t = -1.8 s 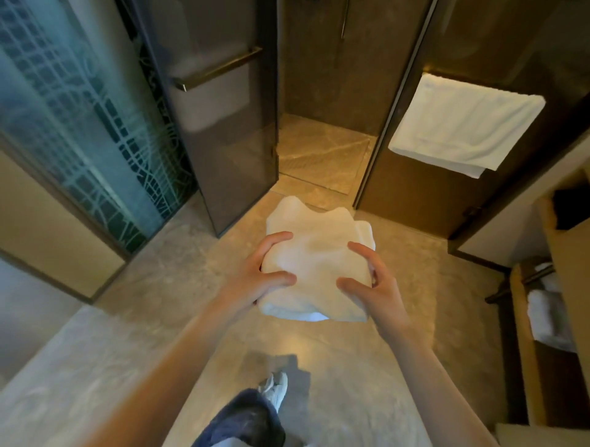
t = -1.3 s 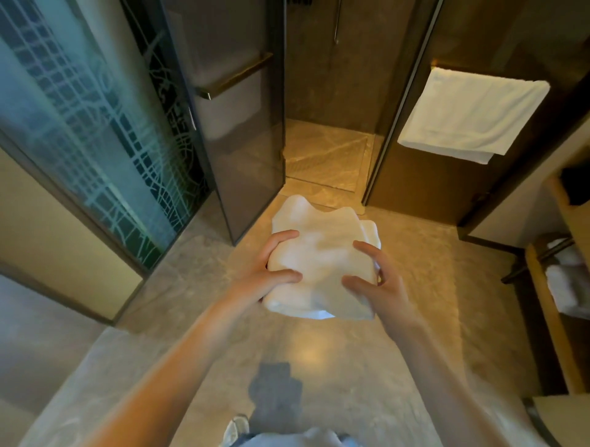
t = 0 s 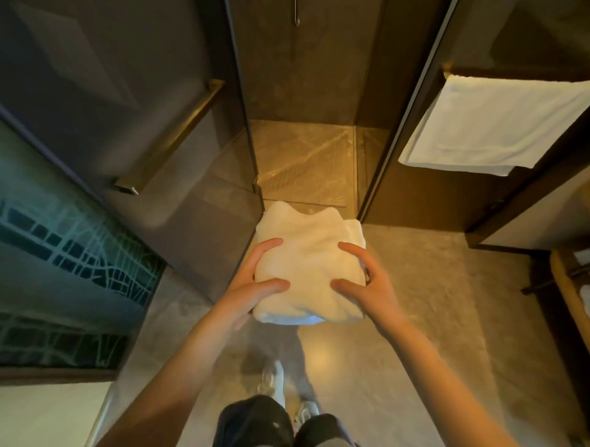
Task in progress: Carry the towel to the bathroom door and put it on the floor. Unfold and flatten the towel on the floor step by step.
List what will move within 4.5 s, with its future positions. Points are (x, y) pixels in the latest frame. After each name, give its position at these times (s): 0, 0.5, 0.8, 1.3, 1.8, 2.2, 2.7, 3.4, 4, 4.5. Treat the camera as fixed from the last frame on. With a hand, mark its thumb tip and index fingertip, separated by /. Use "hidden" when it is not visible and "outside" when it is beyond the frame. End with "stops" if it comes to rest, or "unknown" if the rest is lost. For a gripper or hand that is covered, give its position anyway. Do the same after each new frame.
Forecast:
white towel: (309, 265) (309, 193) (320, 205) (335, 242) (328, 261) (331, 257) (330, 258) (337, 261) stops
left hand: (289, 285)/(284, 241) (294, 206)/(295, 181) (310, 214)/(306, 194) (329, 251)/(324, 235) (320, 269)/(319, 254) (324, 265)/(323, 251) (329, 259)/(329, 249) (337, 263)/(337, 251) (341, 260)/(347, 249) (341, 254)/(356, 250)
right hand: (332, 283)/(340, 245) (323, 209)/(329, 188) (330, 215)/(334, 199) (343, 251)/(345, 238) (335, 273)/(337, 262) (338, 266)/(340, 254) (331, 259)/(335, 250) (342, 261)/(344, 251) (346, 266)/(349, 258) (344, 268)/(342, 259)

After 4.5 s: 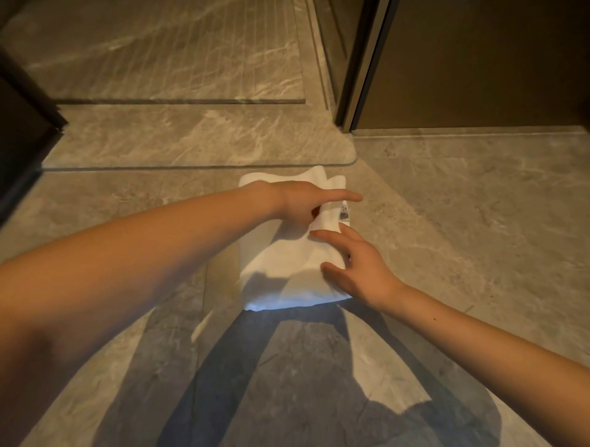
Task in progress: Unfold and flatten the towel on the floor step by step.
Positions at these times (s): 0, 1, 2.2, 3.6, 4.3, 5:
white towel: (293, 241) (253, 241) (218, 245) (126, 281) (122, 281) (121, 280)
left hand: (310, 218)/(357, 196) (226, 196)/(239, 163) (188, 252)/(191, 221) (102, 303)/(94, 271) (48, 314)/(29, 275) (32, 364)/(16, 331)
right hand: (324, 264)/(314, 233) (246, 256)/(220, 209) (203, 250)/(203, 219) (132, 277)/(122, 236) (126, 274)/(124, 234) (128, 273)/(125, 235)

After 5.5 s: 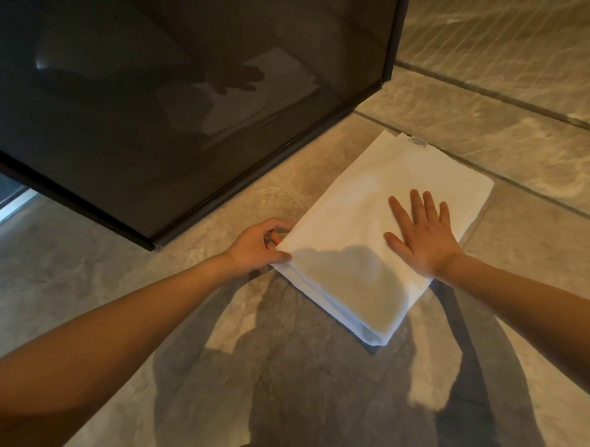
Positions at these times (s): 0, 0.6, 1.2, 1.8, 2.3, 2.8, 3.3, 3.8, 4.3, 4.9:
white towel: (381, 232) (380, 234) (378, 235) (391, 243) (453, 269) (448, 276) (461, 287) (463, 290) (439, 312) (405, 289)
left hand: (289, 258)/(292, 230) (296, 250)/(304, 231) (307, 252)/(337, 228) (381, 275)/(408, 245) (556, 357)/outside (567, 418)/outside (489, 321)/(507, 290) (486, 333)/(497, 296) (458, 300)/(484, 283) (392, 281)/(395, 249)
right hand: (388, 233)/(397, 198) (388, 232)/(396, 198) (364, 175)/(359, 156) (416, 208)/(410, 163) outside outside outside (524, 345)/(542, 308) (501, 309)/(521, 272) (442, 297)/(442, 252)

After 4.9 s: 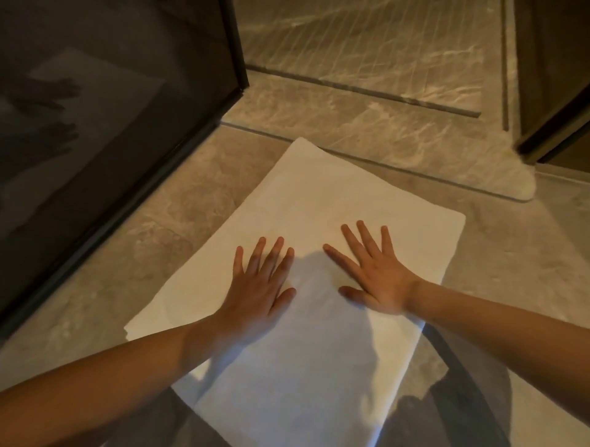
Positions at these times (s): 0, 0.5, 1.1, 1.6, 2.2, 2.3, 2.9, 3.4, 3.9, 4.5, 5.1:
white towel: (306, 290) (261, 264) (257, 259) (254, 262) (257, 258) (258, 259) (256, 263) (247, 265) (245, 269) (255, 278) (313, 292)
left hand: (292, 287)/(289, 253) (245, 264)/(236, 233) (240, 251)/(233, 222) (220, 269)/(214, 236) (158, 266)/(163, 240) (161, 265)/(164, 240) (144, 257)/(158, 232) (188, 252)/(209, 236) (195, 268)/(216, 233) (299, 263)/(332, 236) (447, 302)/(491, 288)
right hand: (339, 287)/(330, 243) (287, 252)/(270, 217) (282, 239)/(267, 204) (240, 249)/(239, 217) (242, 248)/(241, 217) (241, 248)/(242, 217) (242, 249)/(241, 216) (192, 184)/(190, 177) (256, 191)/(238, 146) (379, 204)/(344, 141) (532, 252)/(521, 177)

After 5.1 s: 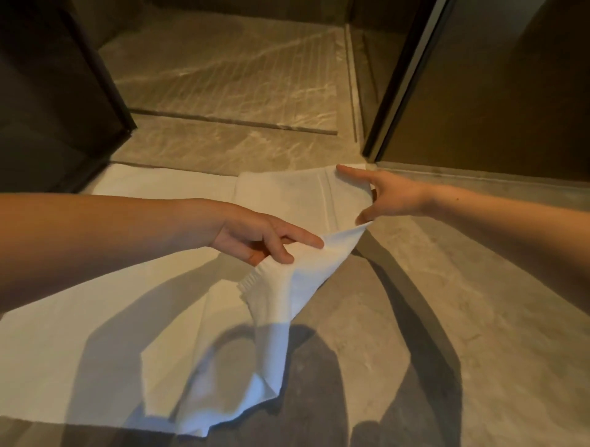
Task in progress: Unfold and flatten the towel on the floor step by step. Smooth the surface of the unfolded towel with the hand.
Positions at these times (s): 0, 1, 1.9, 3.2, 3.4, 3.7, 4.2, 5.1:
white towel: (189, 286) (242, 289) (230, 281) (235, 287) (232, 291) (228, 292) (231, 290) (256, 286)
left hand: (289, 264)/(322, 248) (421, 338)/(435, 311) (359, 258)/(362, 235) (391, 352)/(392, 336) (423, 385)/(426, 373) (393, 326)/(397, 318) (414, 418)/(434, 398) (258, 231)/(257, 205)
right hand: (355, 219)/(339, 168) (419, 255)/(418, 214) (406, 210)/(415, 202) (377, 271)/(375, 246) (376, 271)/(375, 246) (376, 269)/(374, 245) (377, 270)/(374, 246) (299, 220)/(296, 198)

